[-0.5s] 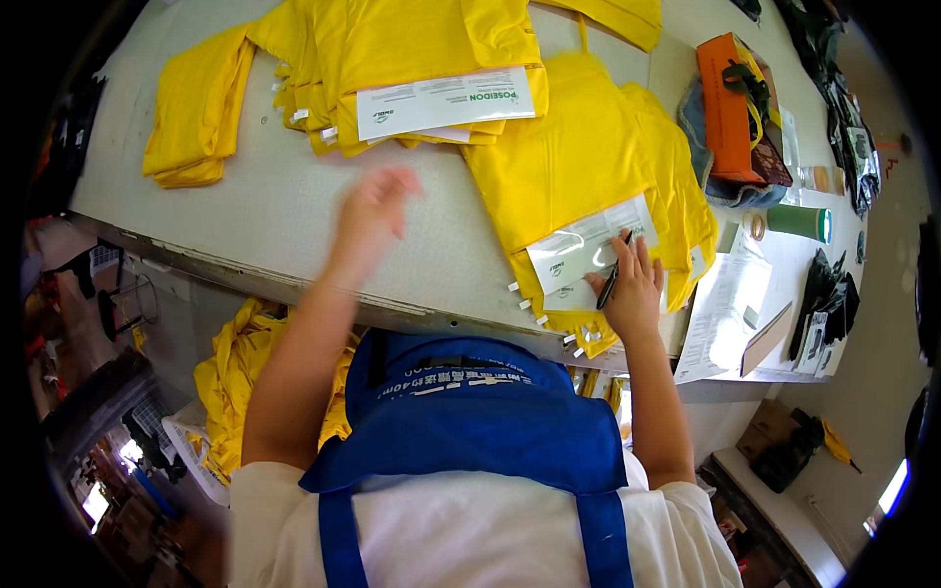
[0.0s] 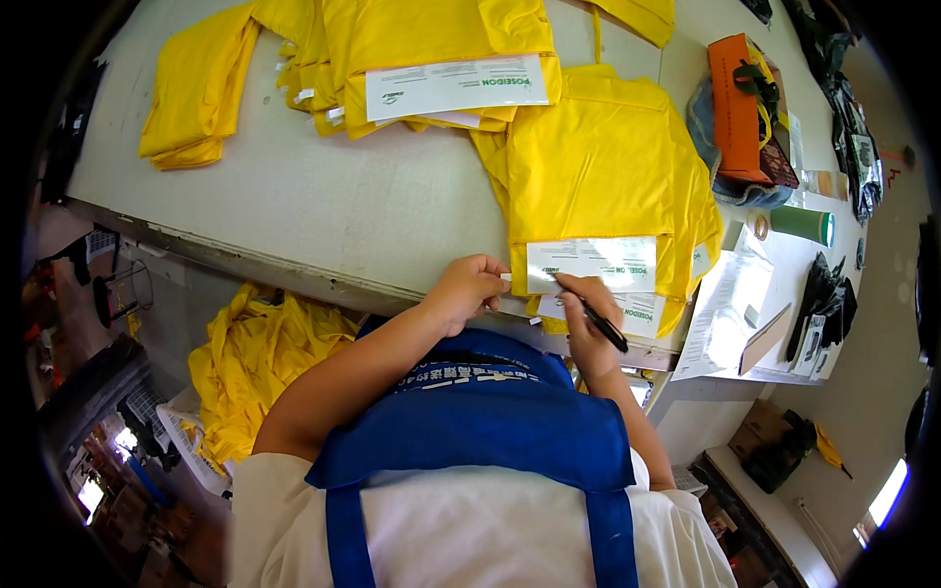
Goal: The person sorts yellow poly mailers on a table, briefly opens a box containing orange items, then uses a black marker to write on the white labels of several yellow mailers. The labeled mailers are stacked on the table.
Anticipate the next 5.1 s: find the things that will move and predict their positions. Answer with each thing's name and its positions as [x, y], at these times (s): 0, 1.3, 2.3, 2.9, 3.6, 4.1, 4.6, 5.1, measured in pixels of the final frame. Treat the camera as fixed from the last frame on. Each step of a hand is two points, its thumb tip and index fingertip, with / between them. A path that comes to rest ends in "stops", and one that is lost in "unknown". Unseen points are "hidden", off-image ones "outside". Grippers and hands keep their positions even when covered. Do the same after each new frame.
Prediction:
black marker pen: [594, 316] [607, 301] [571, 319] [583, 320] [594, 307] [698, 193] [677, 251] [656, 266]
folded yellow garment: [591, 176] [609, 162] [618, 146] [618, 146] [624, 153] [624, 132] [630, 143] [632, 152]
white printed Poseidon leaflet: [591, 265] [615, 250] [644, 224] [644, 224] [629, 261] [644, 234] [595, 260] [586, 260]
left hand: [512, 281]/[509, 277] [549, 259]/[549, 256] [522, 295]/[524, 295] [522, 295]/[523, 298] [553, 277]/[555, 277] [550, 280]/[554, 275] [522, 285]/[537, 277] [535, 263]/[530, 260]
right hand: [565, 298]/[567, 278] [591, 281]/[594, 259] [545, 309]/[551, 303] [555, 305]/[563, 291] [576, 317]/[593, 273] [675, 201]/[696, 175] [648, 261]/[685, 226] [636, 270]/[660, 242]

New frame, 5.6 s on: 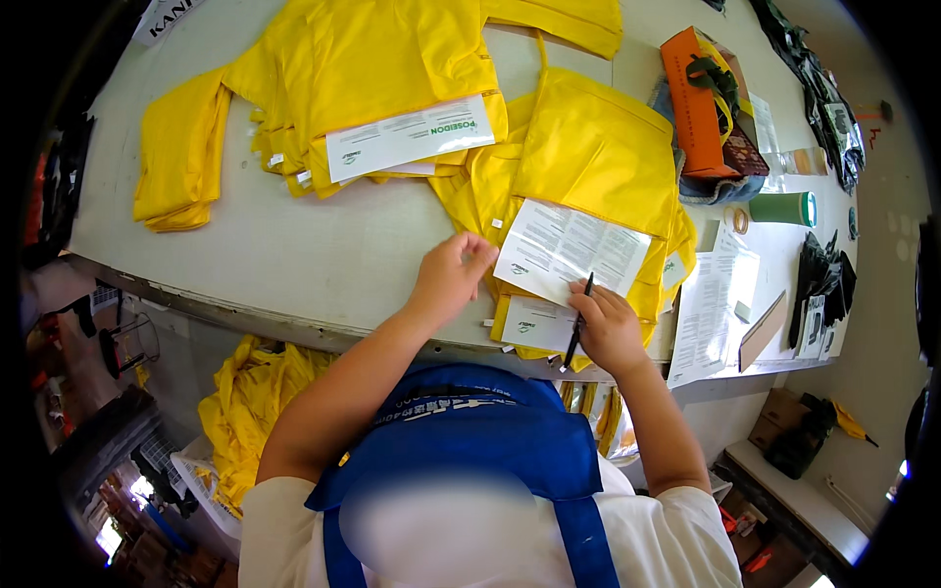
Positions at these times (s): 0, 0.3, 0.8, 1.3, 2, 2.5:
black marker pen: [579, 322] [605, 315] [623, 323] [597, 280] [540, 280] [558, 283]
folded yellow garment: [593, 159] [584, 153] [564, 153] [558, 172] stops
left hand: [496, 255]/[489, 253] [510, 223]/[504, 216] [497, 246]/[506, 241] [488, 271]/[493, 268] [487, 275]/[488, 276] [484, 277]/[486, 276]
right hand: [583, 314]/[576, 299] [607, 302]/[600, 296] [617, 313]/[614, 309] [582, 274]/[579, 255] [510, 281]/[515, 271] [529, 276]/[531, 266]

